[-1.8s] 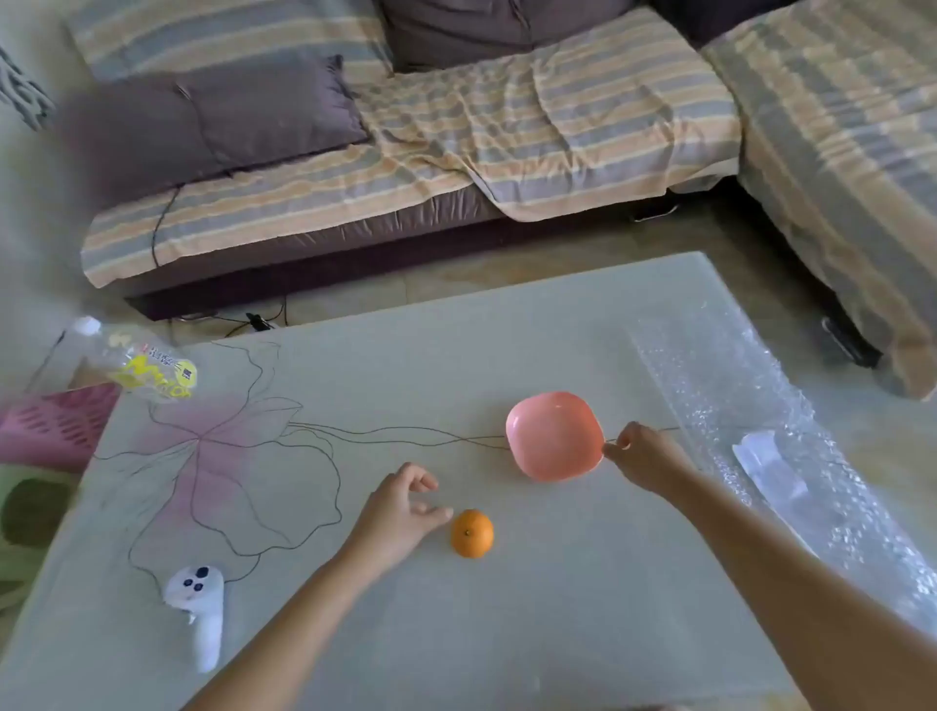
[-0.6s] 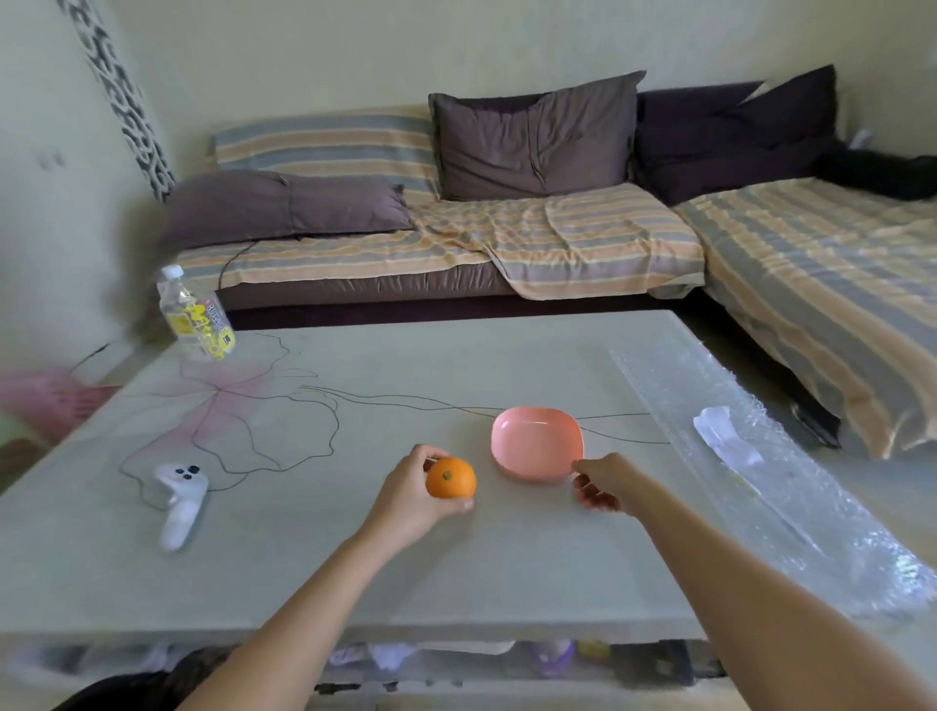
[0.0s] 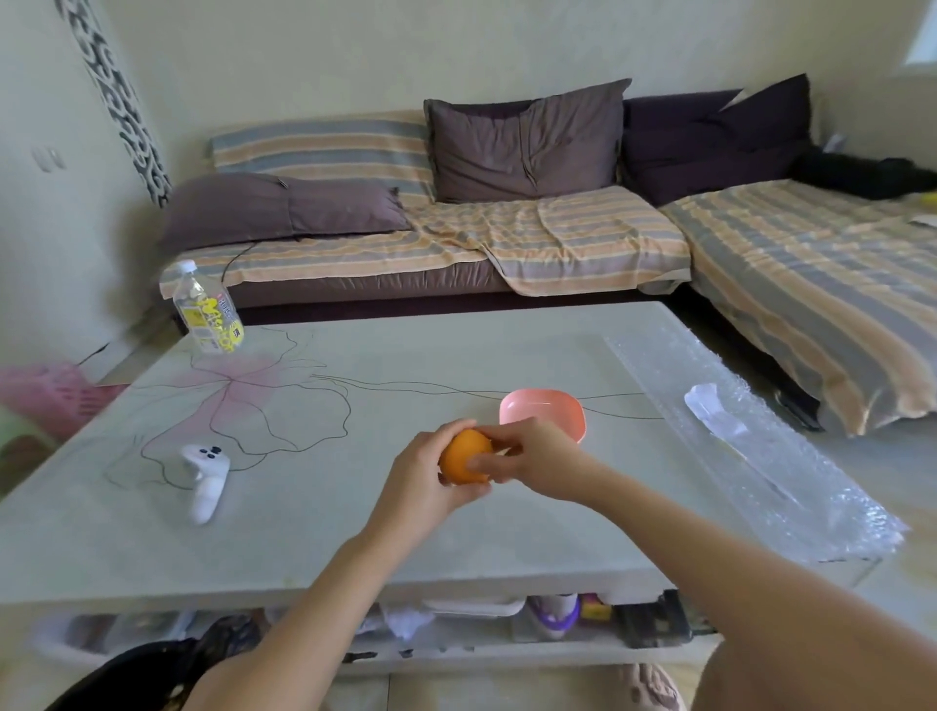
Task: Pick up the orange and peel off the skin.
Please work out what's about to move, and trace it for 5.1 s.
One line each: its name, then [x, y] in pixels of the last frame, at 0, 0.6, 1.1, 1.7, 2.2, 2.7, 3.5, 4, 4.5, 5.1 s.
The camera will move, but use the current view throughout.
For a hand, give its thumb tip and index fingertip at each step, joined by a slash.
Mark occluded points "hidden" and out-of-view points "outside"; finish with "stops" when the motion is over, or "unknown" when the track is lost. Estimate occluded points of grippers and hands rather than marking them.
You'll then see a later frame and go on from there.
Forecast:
orange: [466, 456] [475, 443] [456, 434] [438, 408] [442, 428] [451, 414] [426, 419] [424, 418] [434, 416] [437, 424]
left hand: [491, 488]/[481, 426] [486, 468]/[480, 419] [471, 459]/[451, 413] [461, 429]/[429, 380] [464, 452]/[437, 408] [472, 444]/[456, 394] [456, 438]/[431, 403] [439, 405]/[440, 424] [436, 401]/[440, 423] [431, 402]/[439, 432]
right hand: [469, 459]/[463, 449] [490, 446]/[481, 447] [472, 435]/[463, 438] [453, 406]/[443, 386] [463, 431]/[461, 439] [469, 418]/[442, 397] [478, 428]/[459, 433] [440, 411]/[437, 404] [440, 428]/[458, 405] [438, 430]/[472, 419]

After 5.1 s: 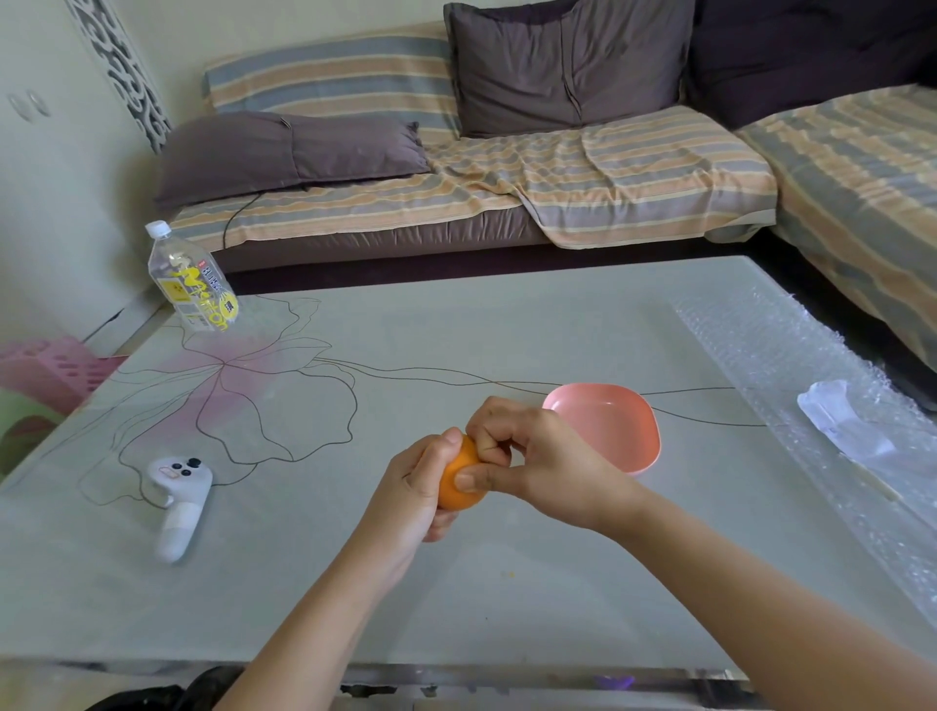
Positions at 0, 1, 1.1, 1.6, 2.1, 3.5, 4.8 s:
orange: [457, 474] [453, 459] [454, 461] [456, 465] [461, 467] [472, 461] [466, 469]
right hand: [460, 478]/[509, 466] [448, 483]/[499, 457] [450, 480]/[503, 468] [448, 473]/[507, 472] [452, 478]/[515, 472] [449, 496]/[520, 457] [444, 506]/[516, 465]

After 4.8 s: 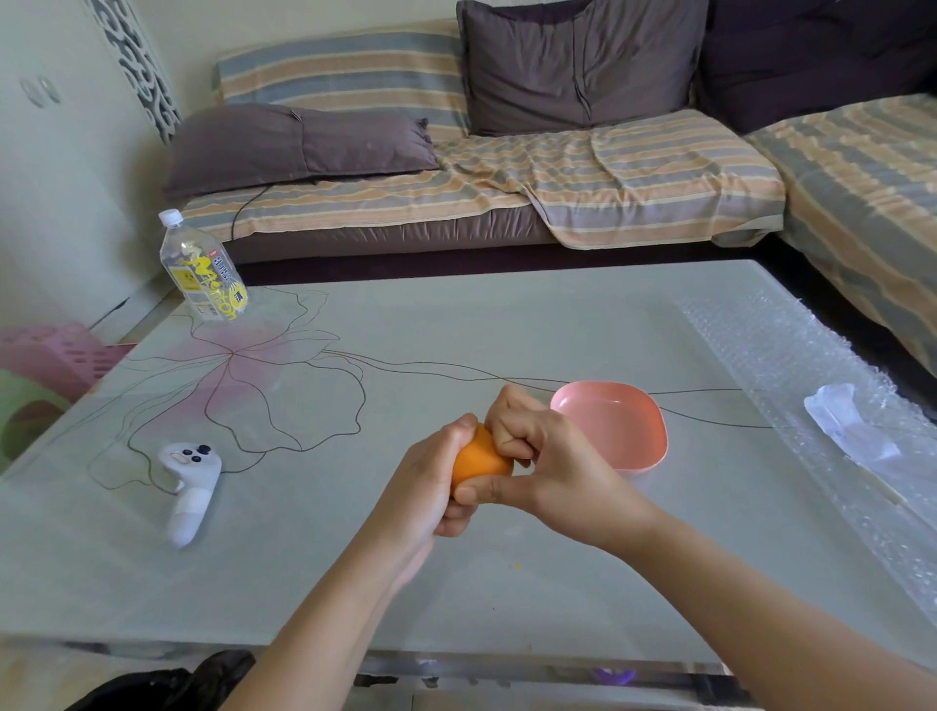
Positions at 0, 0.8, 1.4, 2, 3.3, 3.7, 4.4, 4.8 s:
orange: [480, 459] [480, 448] [469, 462] [437, 477] [483, 499] [475, 493] [454, 486] [455, 480]
small peel piece with pith: hidden hidden [497, 434] [500, 499] stops
left hand: [469, 419]/[477, 458] [462, 410]/[496, 437] [482, 453]/[475, 427] [478, 505]/[456, 445] [505, 536]/[496, 482] [500, 525]/[483, 470] [493, 523]/[463, 455] [487, 515]/[472, 457]
right hand: [458, 494]/[531, 456] [468, 481]/[520, 439] [513, 429]/[501, 448] [471, 460]/[459, 422] [521, 484]/[545, 499] [511, 481]/[541, 500] [501, 476]/[494, 472] [467, 479]/[458, 463]

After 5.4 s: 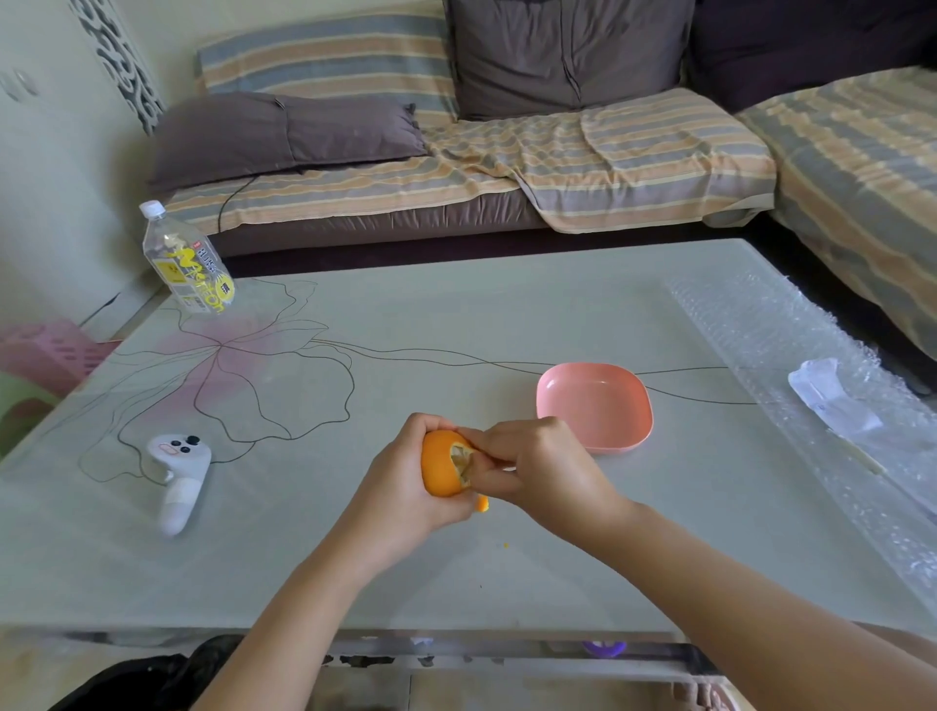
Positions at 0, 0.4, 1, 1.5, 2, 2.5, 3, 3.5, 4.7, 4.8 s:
orange: [448, 462] [451, 471] [450, 462] [423, 442] [415, 448] [437, 452] [433, 446] [437, 453] [429, 452] [423, 447]
pale orange peel piece: hidden hidden hidden [472, 435] [497, 495] stops
left hand: [480, 499]/[461, 438] [477, 504]/[466, 440] [482, 494]/[463, 433] [476, 470]/[436, 410] [462, 479]/[424, 413] [468, 490]/[447, 425] [469, 478]/[445, 418] [481, 497]/[457, 427] [471, 500]/[457, 429] [467, 490]/[450, 421]
right hand: [470, 458]/[469, 468] [470, 464]/[460, 475] [484, 449]/[493, 465] [483, 435]/[467, 445] [460, 433]/[442, 421] [473, 461]/[465, 459] [466, 451]/[448, 436] [477, 446]/[468, 459] [473, 415]/[468, 438] [474, 435]/[483, 453]

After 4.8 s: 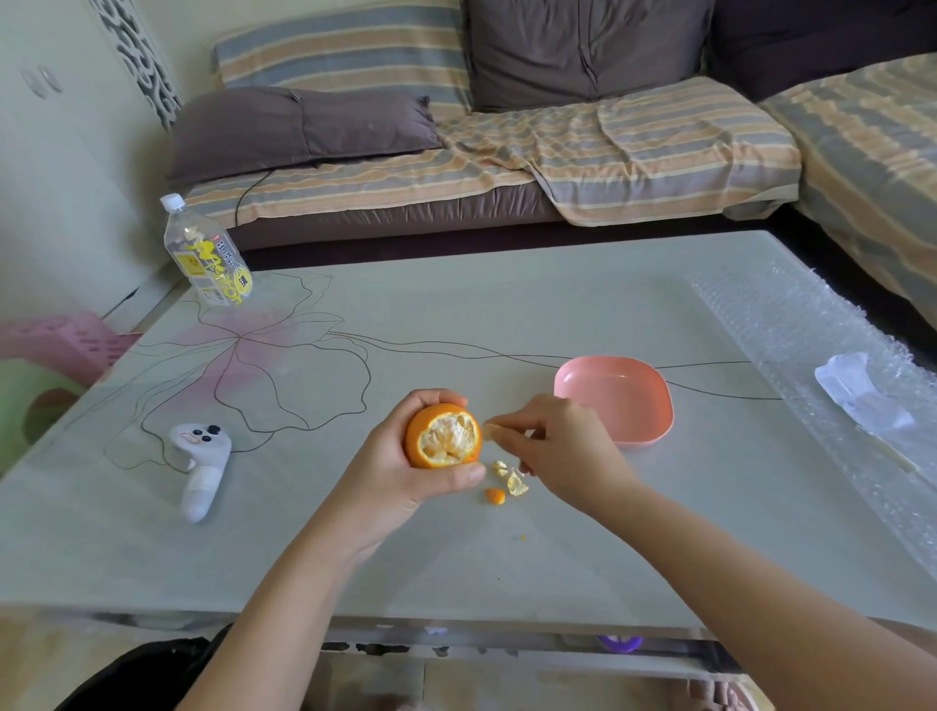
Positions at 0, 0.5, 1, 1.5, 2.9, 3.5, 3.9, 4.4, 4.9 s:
orange: [444, 438] [438, 430] [467, 443] [453, 435] [446, 452] [445, 440] [449, 438] [455, 447] [467, 453]
pale orange peel piece: hidden hidden hidden hidden [490, 424] [506, 409] [479, 488] stops
left hand: [489, 482]/[471, 412] [484, 462]/[450, 392] [494, 484]/[470, 415] [500, 471]/[461, 401] [472, 502]/[478, 435] [470, 471]/[468, 436] [492, 472]/[442, 409] [498, 483]/[469, 420] [493, 495]/[475, 424]
right hand: [493, 427]/[501, 446] [458, 440]/[447, 433] [503, 453]/[520, 476] [480, 439]/[469, 435] [499, 425]/[497, 458] [511, 410]/[515, 439] [483, 419]/[475, 445] [476, 446]/[487, 453] [497, 462]/[518, 476]

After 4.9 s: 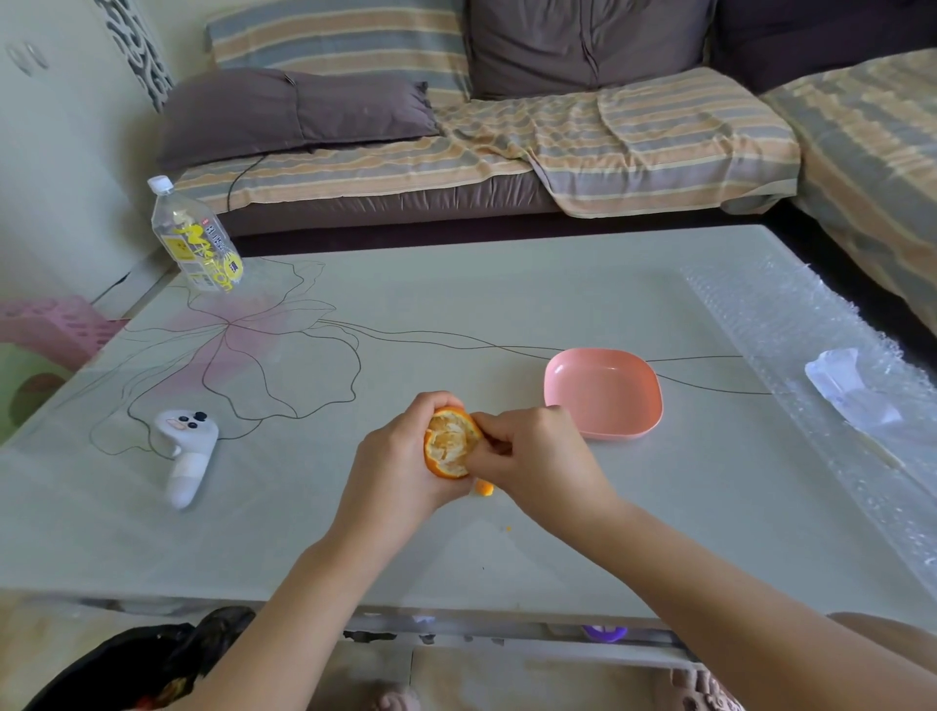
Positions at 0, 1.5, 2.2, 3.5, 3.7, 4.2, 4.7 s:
orange: [452, 443] [455, 450] [454, 429] [463, 446] [462, 441] [444, 422] [428, 428]
long orange peel strip: hidden hidden [485, 422] [491, 387] [499, 383] [510, 428] hidden
left hand: [478, 485]/[462, 414] [495, 489]/[470, 415] [498, 462]/[463, 389] [478, 445]/[486, 411] [475, 444]/[483, 403] [436, 389]/[457, 391] [430, 397]/[449, 387]
right hand: [482, 452]/[503, 466] [495, 443]/[489, 456] [493, 426]/[461, 407] [498, 383]/[477, 391] [502, 383]/[480, 390] [504, 380]/[497, 368] [449, 416]/[452, 422]

